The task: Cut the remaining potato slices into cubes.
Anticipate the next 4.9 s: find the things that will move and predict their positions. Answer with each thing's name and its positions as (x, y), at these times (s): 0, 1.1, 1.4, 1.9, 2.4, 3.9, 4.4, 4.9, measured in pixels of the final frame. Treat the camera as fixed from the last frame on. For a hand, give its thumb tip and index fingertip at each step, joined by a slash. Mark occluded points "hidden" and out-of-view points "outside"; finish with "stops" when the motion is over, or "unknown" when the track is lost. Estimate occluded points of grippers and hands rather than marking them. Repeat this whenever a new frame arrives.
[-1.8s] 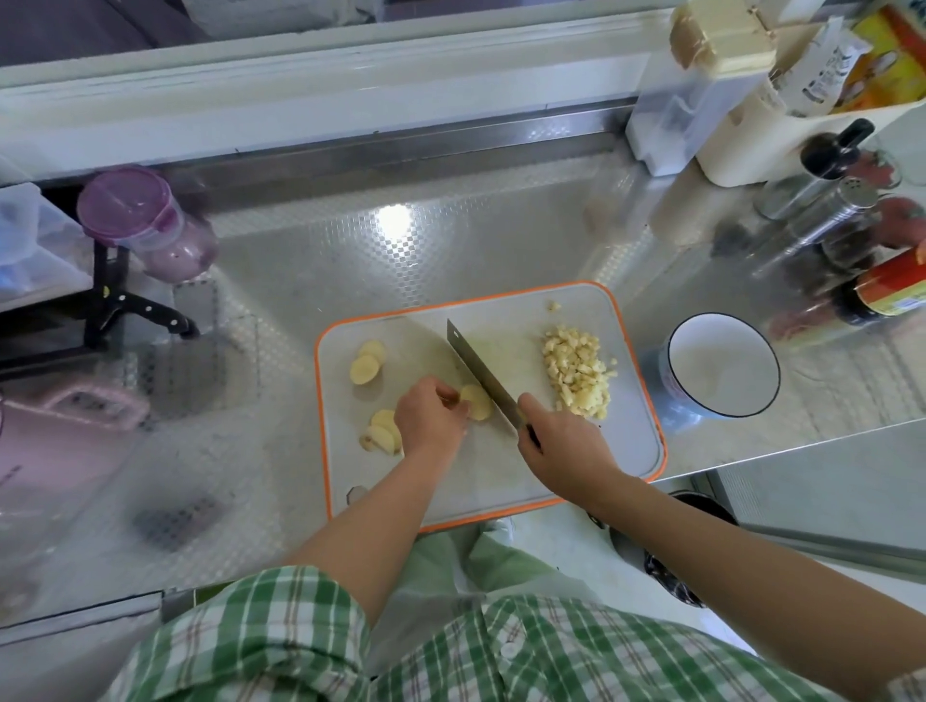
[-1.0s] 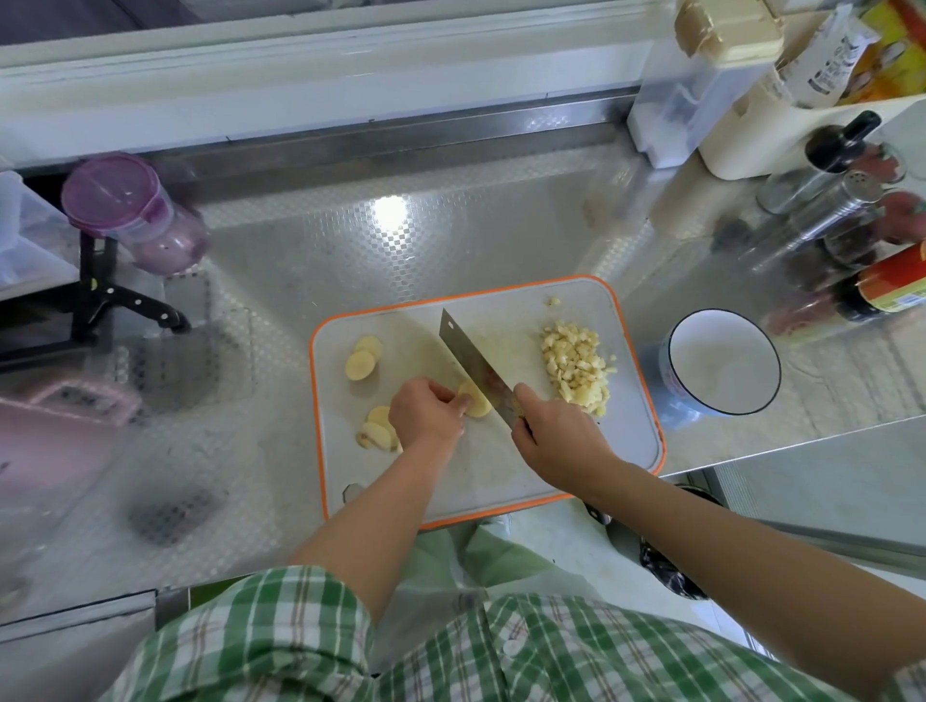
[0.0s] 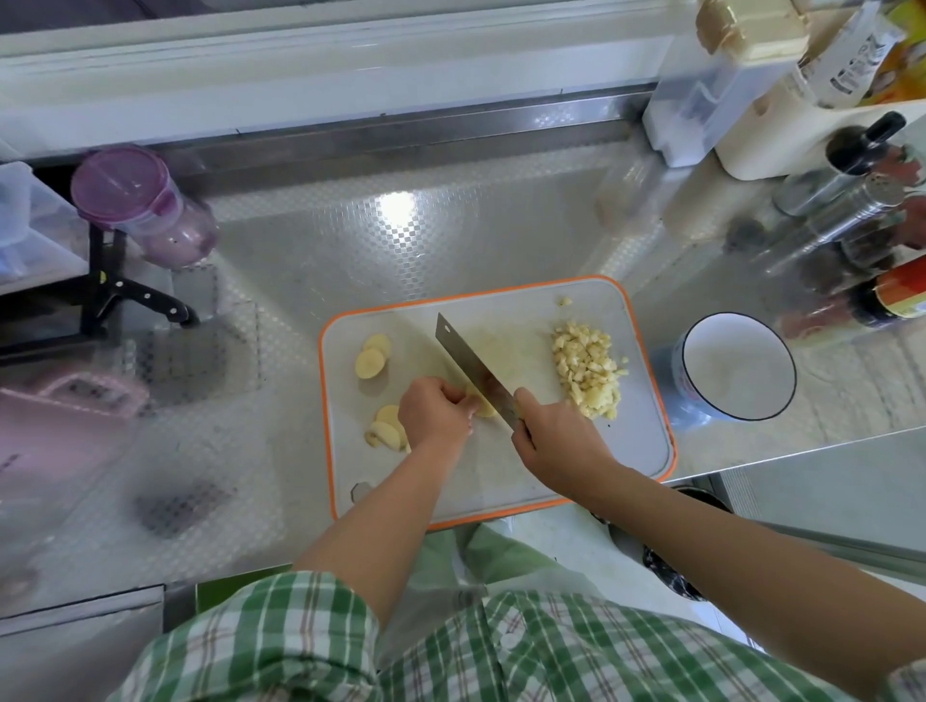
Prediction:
black-handled cleaver: (488, 382) (478, 383) (484, 373) (473, 385) (500, 350) (487, 378) (489, 374) (491, 366)
right hand: (522, 420)/(528, 417) (510, 415)/(516, 412) (516, 409)/(521, 408) (507, 418)/(513, 415) (523, 385)/(535, 391) (514, 419)/(518, 417) (514, 412)/(522, 414) (511, 403)/(516, 401)

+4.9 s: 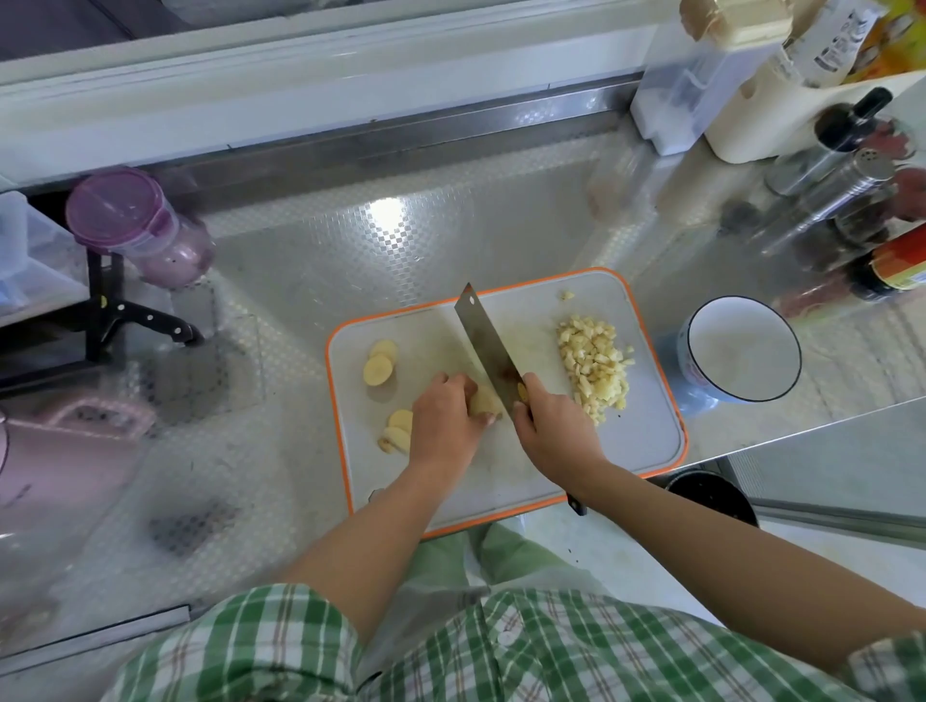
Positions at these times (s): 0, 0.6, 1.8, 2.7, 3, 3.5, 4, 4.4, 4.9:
black-handled cleaver: (499, 365) (488, 377) (487, 373) (490, 364) (476, 400) (516, 391) (517, 351) (543, 360) (532, 348)
stack of potato slices: (483, 402) (482, 403) (478, 407) (475, 411) (500, 395) (520, 378) (542, 360) hidden hidden
left hand: (492, 409)/(474, 394) (479, 408)/(470, 406) (467, 403)/(467, 401) (452, 390)/(453, 396) (434, 398)/(437, 393) (467, 413)/(471, 403) (512, 363)/(520, 377) (533, 359)/(540, 378) (518, 346)/(524, 369)
right hand: (521, 400)/(526, 397) (517, 412)/(523, 413) (511, 412)/(516, 411) (505, 395)/(516, 400) (496, 433)/(503, 432) (539, 418)/(547, 422) (547, 431)/(537, 394) (595, 379)/(571, 342) (586, 361)/(568, 333)

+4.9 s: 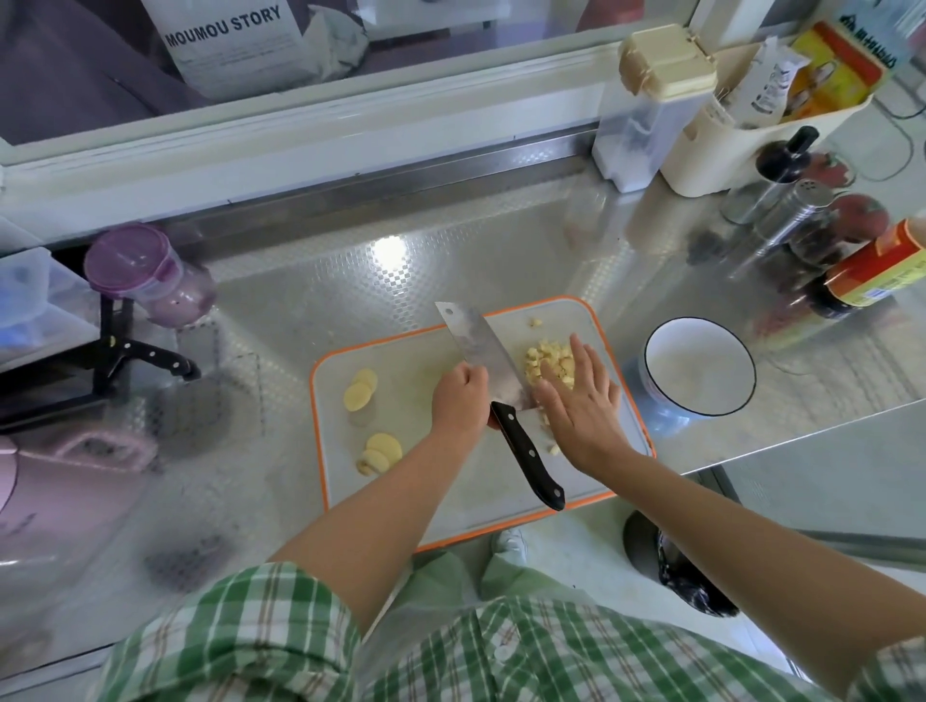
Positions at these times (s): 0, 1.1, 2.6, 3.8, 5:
black-handled cleaver: (495, 371) (453, 374) (481, 384) (474, 400) (478, 401)
stack of potato slices: (382, 452) (391, 452) (453, 411) (459, 416) (464, 418)
left hand: (482, 369)/(488, 390) (380, 460)/(384, 427) (449, 407)/(446, 404) (448, 403)/(438, 412) (457, 413)/(448, 423)
right hand: (542, 380)/(532, 356) (482, 414)/(464, 394) (511, 428)/(491, 406) (492, 443)/(495, 450) (498, 440)/(512, 441)

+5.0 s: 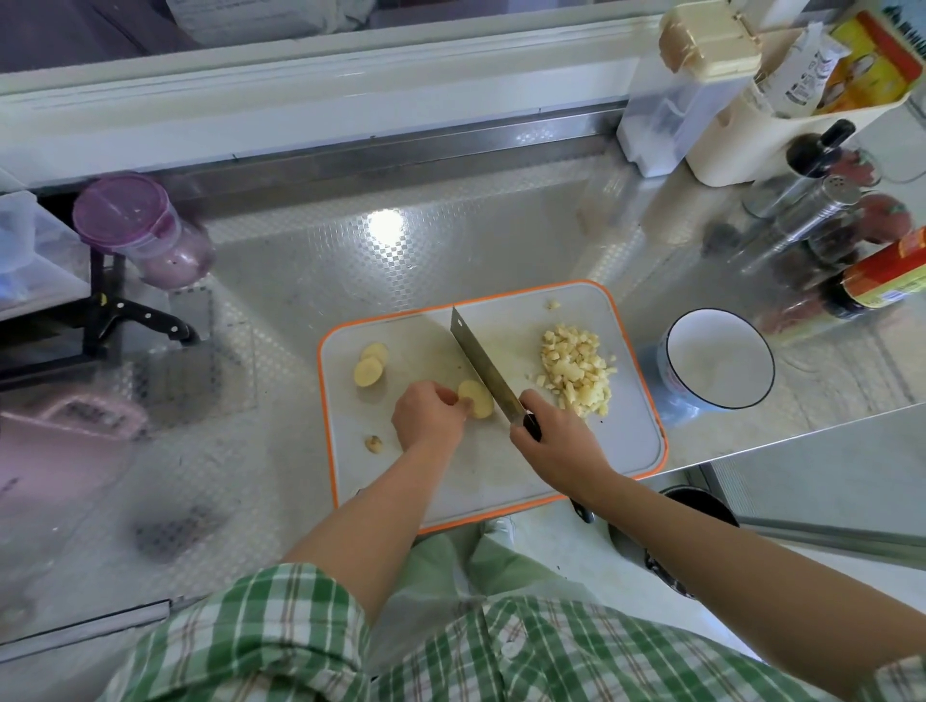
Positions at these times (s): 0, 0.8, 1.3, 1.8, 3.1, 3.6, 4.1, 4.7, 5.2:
black-handled cleaver: (496, 382) (492, 377) (485, 378) (485, 375) (479, 378) (481, 373) (469, 377) (478, 372) (524, 342)
left hand: (470, 394)/(460, 403) (475, 393)/(460, 402) (476, 403)/(466, 410) (473, 402)/(468, 411) (473, 399)/(462, 403) (473, 402)/(467, 412) (466, 401)/(461, 405) (465, 396)/(466, 408) (456, 417)/(481, 383)
right hand: (515, 423)/(529, 425) (524, 410)/(530, 414) (514, 417)/(520, 417) (515, 403)/(525, 411) (509, 415)/(519, 420) (512, 404)/(521, 414) (502, 416)/(508, 421) (503, 403)/(510, 412) (548, 375)/(553, 391)

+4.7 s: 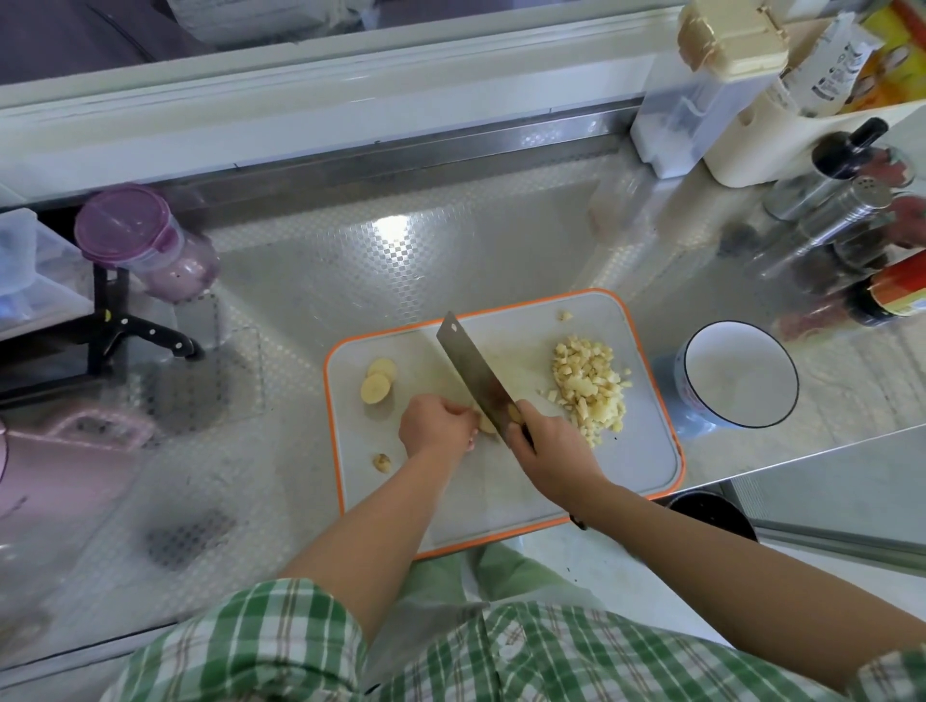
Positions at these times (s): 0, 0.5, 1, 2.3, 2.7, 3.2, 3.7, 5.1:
black-handled cleaver: (488, 389) (536, 360) (514, 385) (491, 395) (494, 387) (482, 395) (483, 390) (476, 401)
left hand: (475, 412)/(475, 426) (465, 435)/(491, 399) (487, 429)/(471, 411) (485, 427)/(476, 426) (487, 426)/(468, 415) (485, 436)/(470, 426) (481, 437)/(460, 421) (467, 425)/(465, 423)
right hand: (514, 422)/(521, 431) (561, 395)/(566, 412) (540, 414)/(556, 433) (523, 434)/(529, 436) (527, 419)/(539, 430) (518, 434)/(522, 436) (513, 421)/(528, 431) (503, 434)/(510, 436)

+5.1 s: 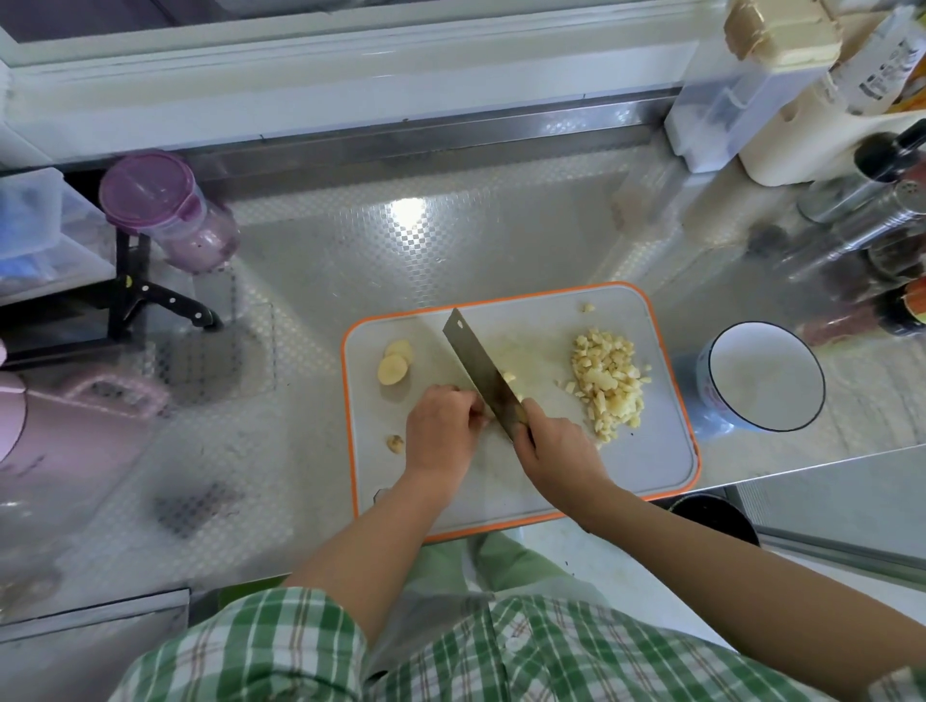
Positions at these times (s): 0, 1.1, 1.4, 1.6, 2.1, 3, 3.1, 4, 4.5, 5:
black-handled cleaver: (493, 388) (504, 367) (473, 400) (511, 385) (537, 372) (455, 408) (452, 409) (566, 323) (547, 329) (549, 331)
stack of potato slices: (491, 410) (490, 409) (508, 394) (524, 387) (563, 368) (489, 383) stops
left hand: (483, 412)/(481, 409) (469, 407)/(472, 404) (428, 389)/(432, 382) (440, 395)/(444, 386) (494, 351)/(506, 377) (430, 382)/(438, 412) (431, 381)/(431, 413) (451, 402)/(471, 390) (453, 419)/(458, 400) (455, 401)/(461, 386)
right hand: (519, 423)/(526, 425) (526, 403)/(532, 411) (498, 435)/(506, 440) (534, 420)/(544, 429) (550, 416)/(565, 405) (491, 411)/(480, 374) (486, 406)/(473, 366) (582, 389)/(586, 386) (565, 386)/(564, 387) (570, 390)/(571, 389)

